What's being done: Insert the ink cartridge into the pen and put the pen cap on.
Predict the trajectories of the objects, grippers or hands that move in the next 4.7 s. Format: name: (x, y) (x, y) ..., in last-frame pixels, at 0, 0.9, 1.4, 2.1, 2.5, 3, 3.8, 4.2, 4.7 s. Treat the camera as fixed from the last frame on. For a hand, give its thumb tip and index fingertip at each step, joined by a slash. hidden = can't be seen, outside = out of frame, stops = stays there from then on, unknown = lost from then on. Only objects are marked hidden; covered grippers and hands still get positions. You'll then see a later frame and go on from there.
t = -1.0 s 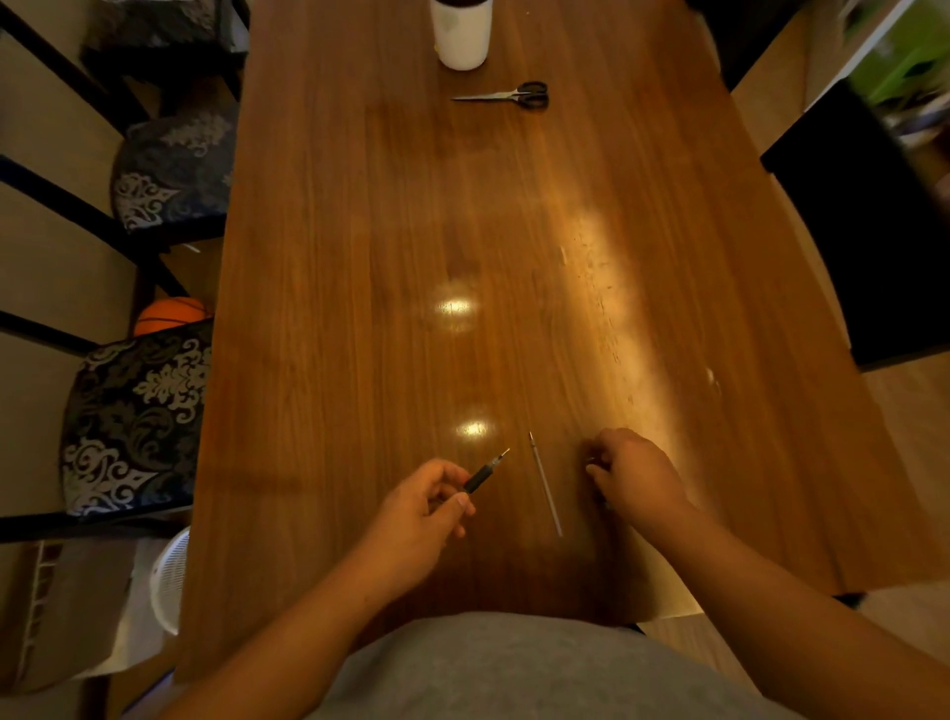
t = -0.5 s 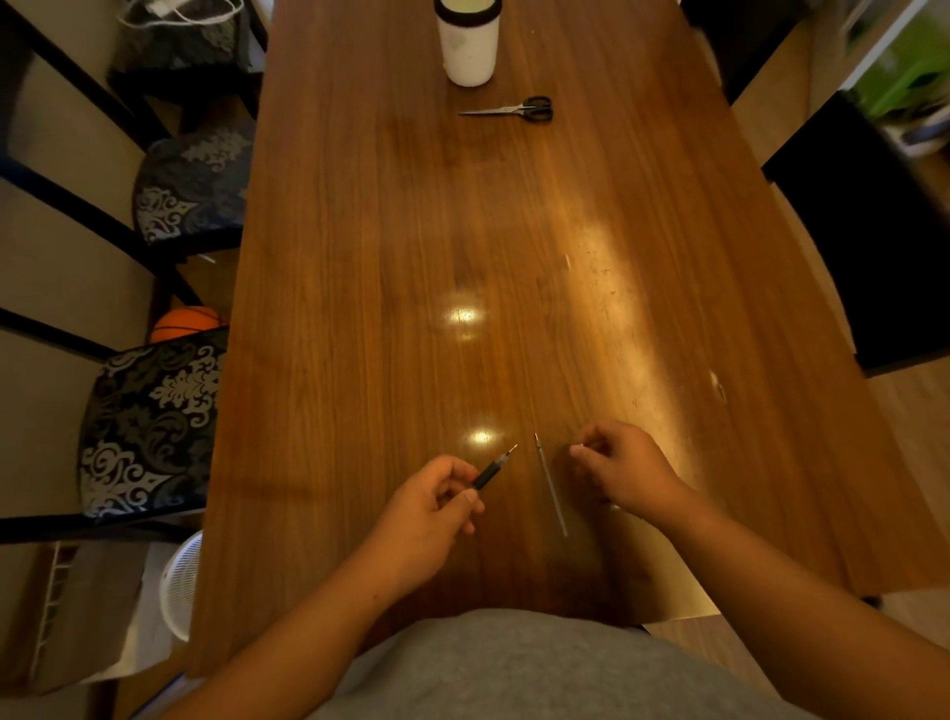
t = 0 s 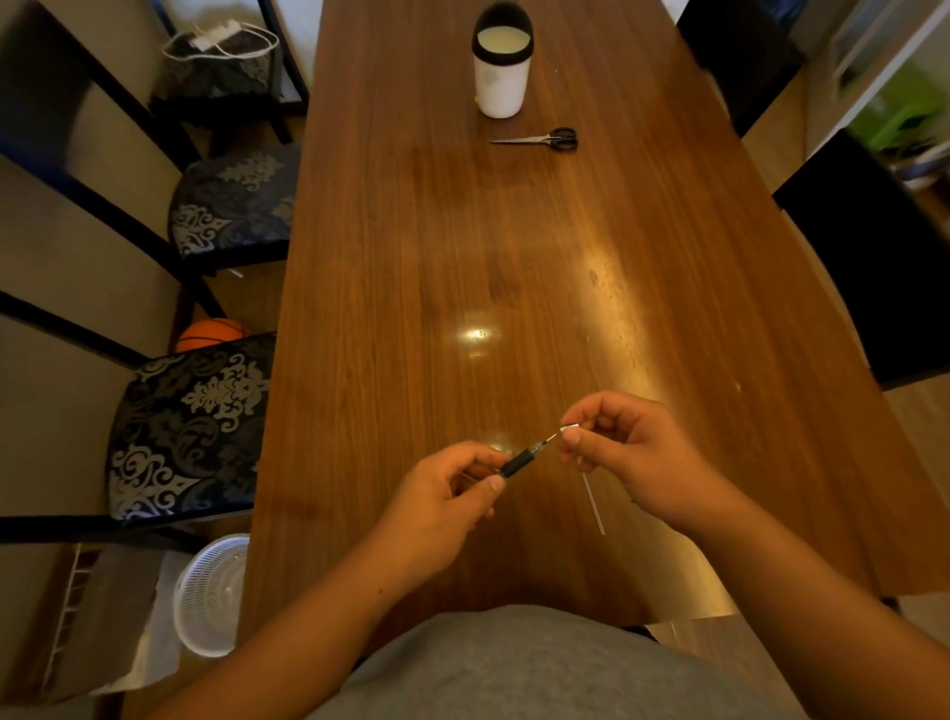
pen with black grip: (515, 463) (502, 466) (505, 459) (506, 451) (507, 450) (504, 451) (509, 446) (509, 451) (494, 486)
silver pen tip cone: (568, 428) (534, 436) (534, 431) (533, 420) (533, 421) (530, 422) (536, 428) (538, 431) (515, 469)
left hand: (502, 478)/(518, 462) (481, 477)/(503, 475) (483, 474)/(507, 465) (484, 465)/(507, 460) (484, 463)/(506, 460) (484, 462)/(508, 461) (493, 462)/(502, 454) (494, 467)/(500, 460) (483, 501)/(485, 494)
right hand: (565, 437)/(559, 432) (520, 441)/(521, 446) (531, 432)/(515, 428) (522, 426)/(530, 441) (521, 428)/(524, 436) (520, 432)/(512, 432) (528, 420)/(524, 432) (536, 443)/(537, 429) (650, 508)/(651, 483)

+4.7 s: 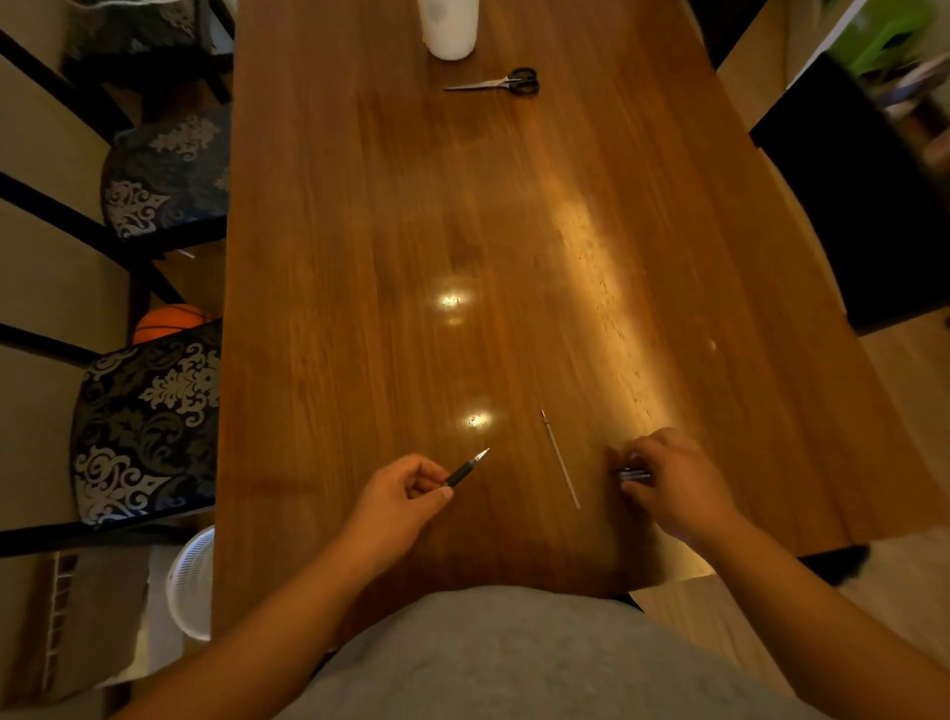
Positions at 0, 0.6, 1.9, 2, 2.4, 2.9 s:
pen with black grip: (460, 474) (497, 458) (453, 474) (451, 473) (451, 467) (476, 475)
silver pen tip cone: (481, 454) (518, 439) hidden hidden hidden hidden
black and clear pen cap: (635, 475) (608, 452) (497, 437) (492, 436) (490, 433) (493, 445)
left hand: (450, 490)/(450, 483) (486, 472)/(488, 463) (437, 482)/(452, 491) (438, 479)/(448, 493) (437, 480)/(446, 489) (470, 499)/(473, 491)
right hand: (623, 480)/(624, 453) (605, 454)/(602, 452) (485, 437)/(472, 444) (481, 434)/(466, 444) (477, 433)/(466, 444) (578, 456)/(583, 431)

